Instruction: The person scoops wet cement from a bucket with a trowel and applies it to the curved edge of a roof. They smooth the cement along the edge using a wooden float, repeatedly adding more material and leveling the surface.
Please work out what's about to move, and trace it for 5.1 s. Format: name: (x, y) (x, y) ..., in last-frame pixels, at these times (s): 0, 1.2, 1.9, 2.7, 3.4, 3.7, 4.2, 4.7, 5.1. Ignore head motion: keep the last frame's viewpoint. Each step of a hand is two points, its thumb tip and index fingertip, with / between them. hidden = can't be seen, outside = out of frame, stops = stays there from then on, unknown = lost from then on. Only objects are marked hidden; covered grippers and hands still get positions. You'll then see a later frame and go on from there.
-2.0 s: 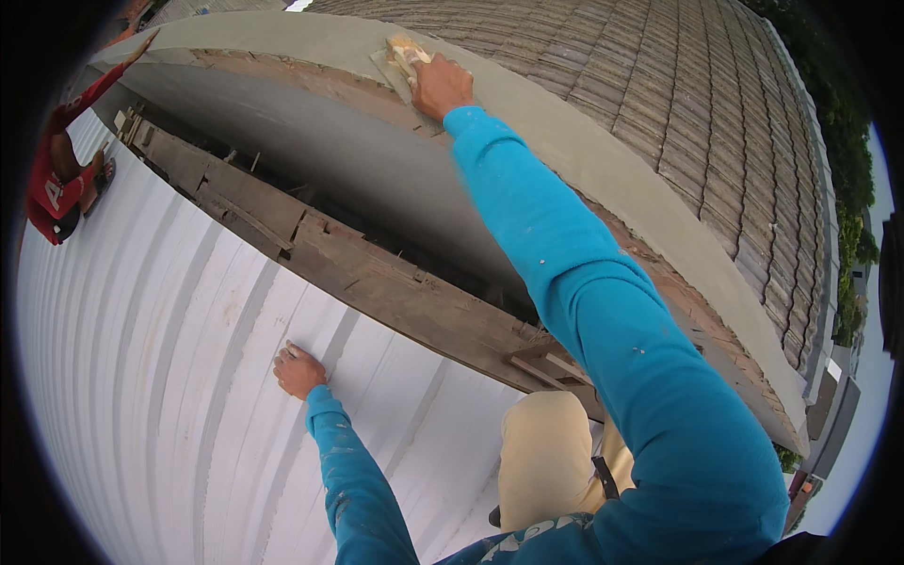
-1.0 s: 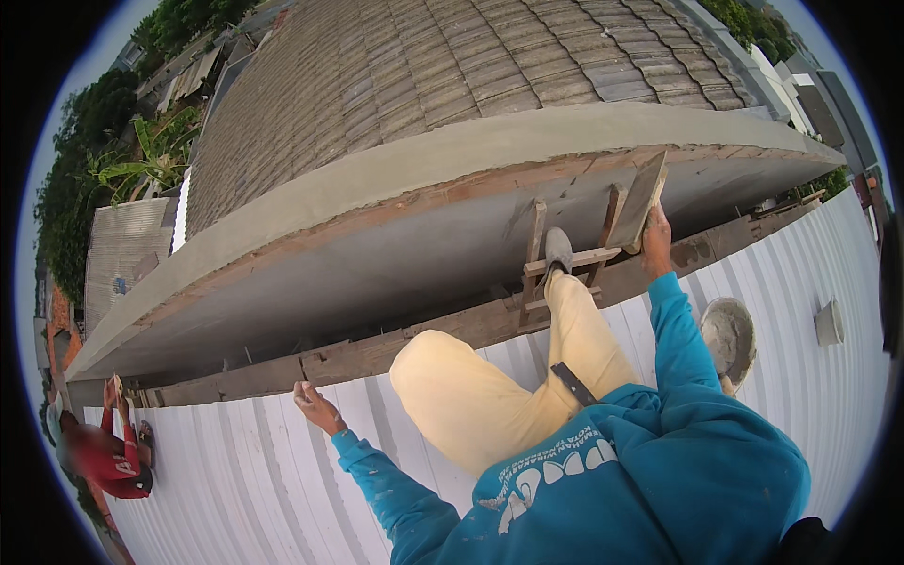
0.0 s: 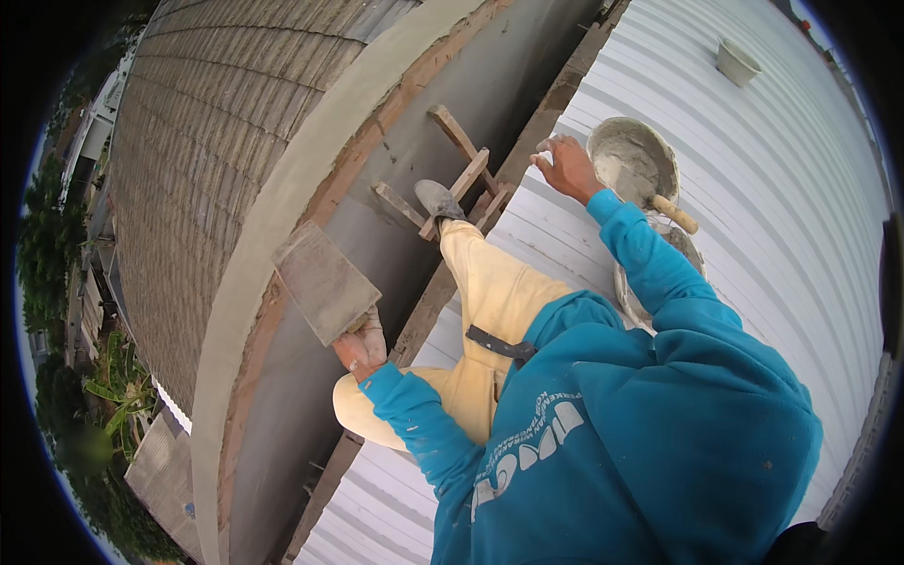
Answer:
wooden plastering float: (326, 282) (310, 296) (317, 303) (322, 314) (314, 329) (312, 335) (300, 333) (300, 300) (307, 290)
metal trowel with wooden handle: (646, 196) (659, 174) (424, 113) (391, 125) (357, 187) (350, 191) (309, 233) (574, 97) (646, 183)
left hand: (321, 312)/(325, 297) (312, 320)/(311, 307) (318, 329)/(319, 318) (324, 338)/(322, 330) (326, 351)/(319, 343) (321, 358)/(316, 349) (313, 357)/(308, 346) (309, 322)/(306, 310) (312, 316)/(311, 301)
right hand: (534, 159)/(543, 149) (698, 193)/(699, 184) (416, 153)/(427, 151) (374, 168)/(394, 160) (340, 234)/(356, 223) (335, 240)/(352, 229) (324, 288)/(337, 267) (591, 163)/(605, 142) (675, 193)/(676, 184)

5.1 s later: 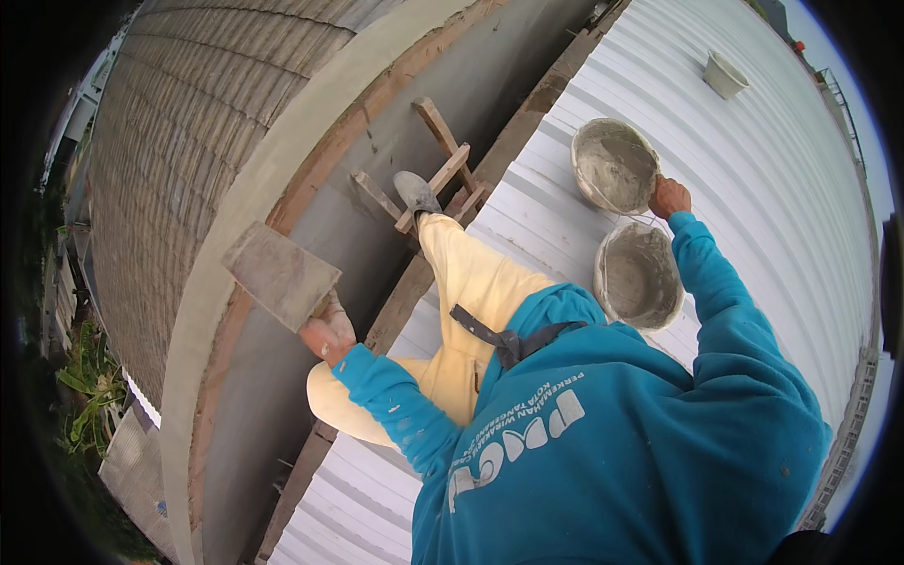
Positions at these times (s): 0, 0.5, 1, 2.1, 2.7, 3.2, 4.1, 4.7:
wooden plastering float: (281, 275) (291, 268) (309, 246) (488, 152) (509, 150) (560, 162) (571, 147) (593, 149)
metal trowel with wooden handle: (631, 184) (635, 189) (619, 193) (611, 173) (640, 165) (622, 186) (628, 179) (632, 187)
left hand: (285, 302)/(284, 287) (294, 293)/(293, 280) (314, 278)/(313, 270) (473, 181)/(481, 175) (491, 162)/(500, 168) (555, 168)/(546, 178) (559, 153)/(559, 164) (587, 173)/(588, 166)
right hand: (658, 195)/(659, 187) (645, 199)/(650, 207) (629, 196)/(633, 210) (626, 196)/(625, 210) (665, 176)/(668, 174) (635, 200)/(648, 207) (648, 206)/(645, 215) (619, 241)/(639, 223)

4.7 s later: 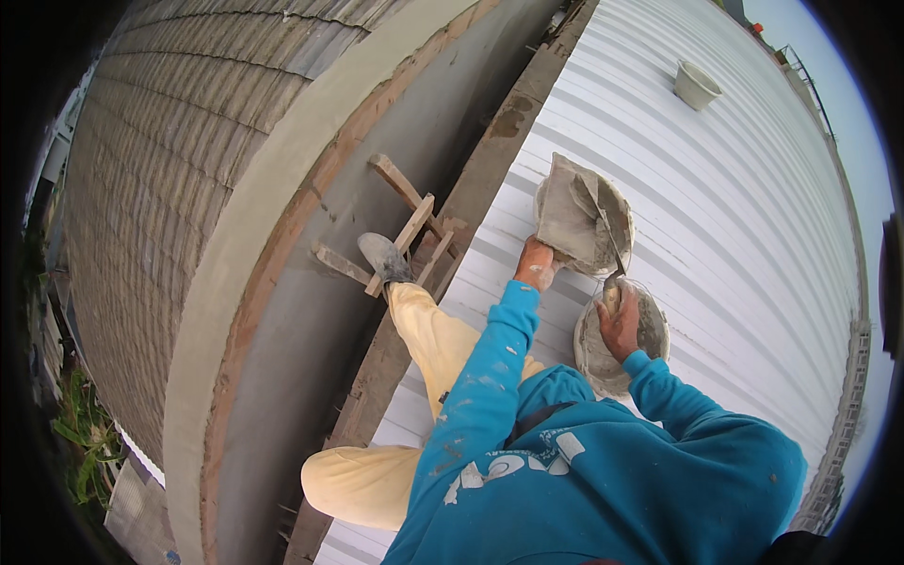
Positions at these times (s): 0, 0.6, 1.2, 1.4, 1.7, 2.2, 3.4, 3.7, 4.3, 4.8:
wooden plastering float: (568, 209) (559, 192) (519, 194) (491, 199) (432, 197) (361, 215) (234, 291) (209, 328) (185, 366) (186, 318)
metal trowel with wooden handle: (612, 247) (618, 249) (583, 244) (596, 267) (620, 313) hidden hidden hidden hidden hidden
left hand: (562, 238)/(563, 227) (544, 217)/(548, 208) (524, 235)/(515, 208) (483, 234)/(490, 213) (414, 254)/(427, 231) (301, 450)/(319, 408) (362, 533)/(354, 551) (368, 534)/(354, 556) (369, 533)/(353, 557) unknown
right hand: (600, 303)/(619, 282) (623, 305)/(637, 283) (593, 226)/(596, 207) (549, 189)/(525, 187) (459, 224)/(450, 203) (367, 218)/(344, 216) (246, 280)/(232, 285) (217, 311)/(207, 325) (184, 375)/(184, 356) (181, 319)/(186, 312)

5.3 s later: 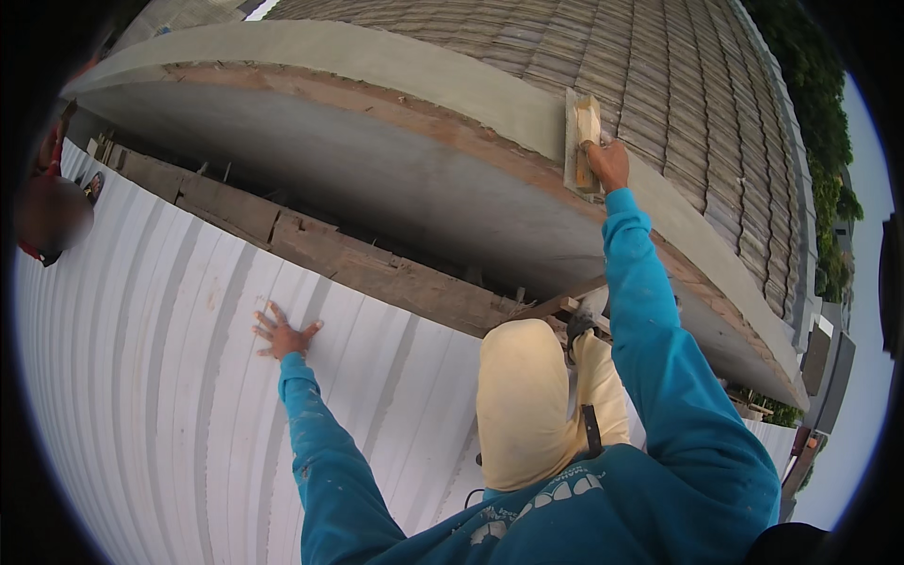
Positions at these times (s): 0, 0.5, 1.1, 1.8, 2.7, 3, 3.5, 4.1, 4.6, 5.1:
wooden plastering float: (582, 143) (473, 97) (577, 105) (552, 126) (493, 108) (600, 167) (722, 193) (446, 44) (417, 86) (393, 57)
right hand: (584, 144)/(599, 144) (473, 98)/(488, 95) (572, 101)/(578, 103) (551, 125)/(572, 129) (488, 105)/(512, 97) (598, 164)/(623, 164) (731, 197)/(723, 187) (472, 47)/(449, 26) (440, 60)/(412, 64) (409, 40)/(380, 41)

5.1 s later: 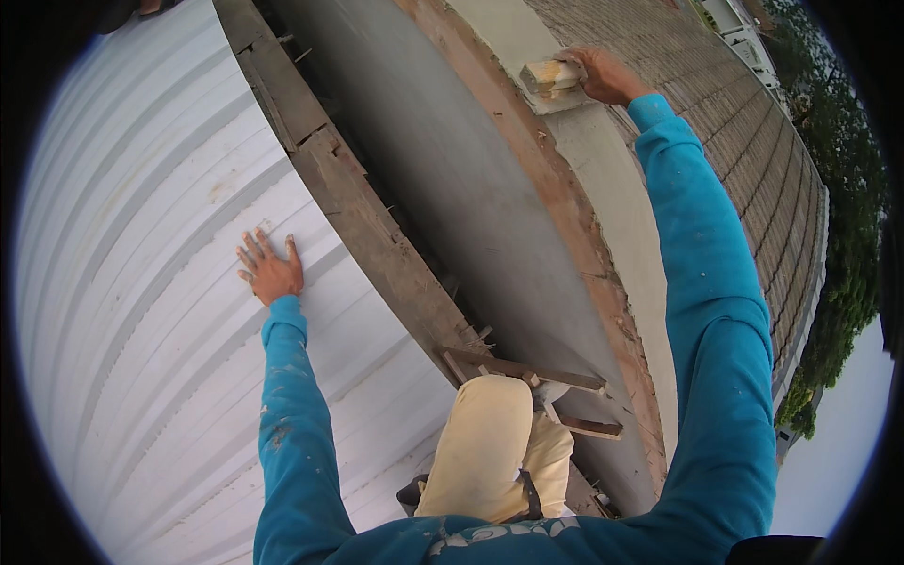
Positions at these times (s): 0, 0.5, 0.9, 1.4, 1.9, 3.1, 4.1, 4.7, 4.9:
wooden plastering float: (555, 82) (575, 153) (660, 295) (647, 268) (521, 63) (673, 290) (562, 91) (499, 17) (522, 52)
right hand: (582, 80)/(555, 58) (607, 142)/(581, 121) (674, 305)/(660, 288) (660, 283)/(647, 263) (551, 62)/(528, 41) (687, 292)/(672, 270) (580, 84)/(555, 70) (508, 3)/outside (532, 37)/(511, 23)

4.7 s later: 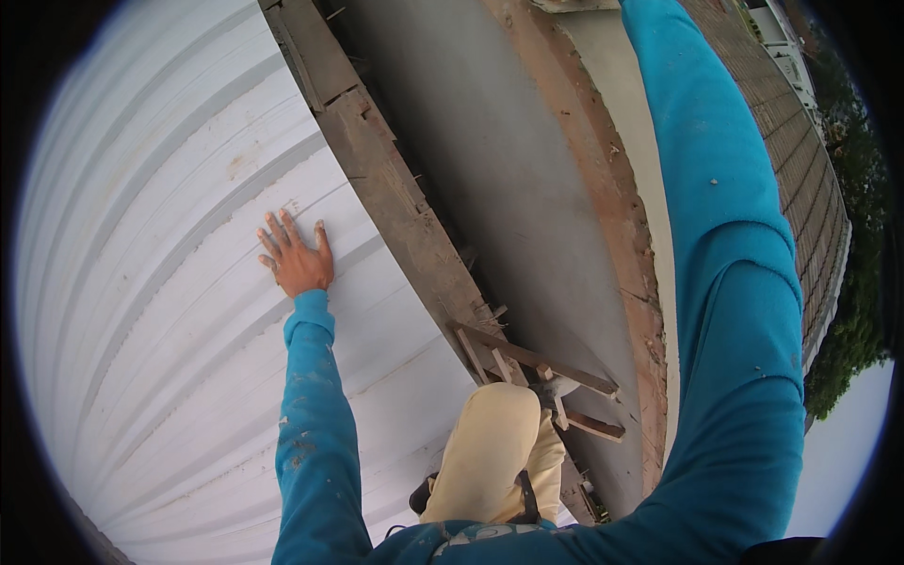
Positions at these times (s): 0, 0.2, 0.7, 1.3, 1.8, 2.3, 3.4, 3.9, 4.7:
wooden plastering float: (572, 4) (595, 48) (675, 267) (673, 432) (679, 451) (680, 348) hidden (678, 388) (679, 386)
right hand: outside (609, 35)/(586, 14) (697, 275)/(684, 249) (673, 442)/(670, 430) (679, 462)/(691, 448) (682, 357)/(684, 338) (694, 224)/(687, 198) (684, 394)/(674, 388) (682, 391)/(691, 367)

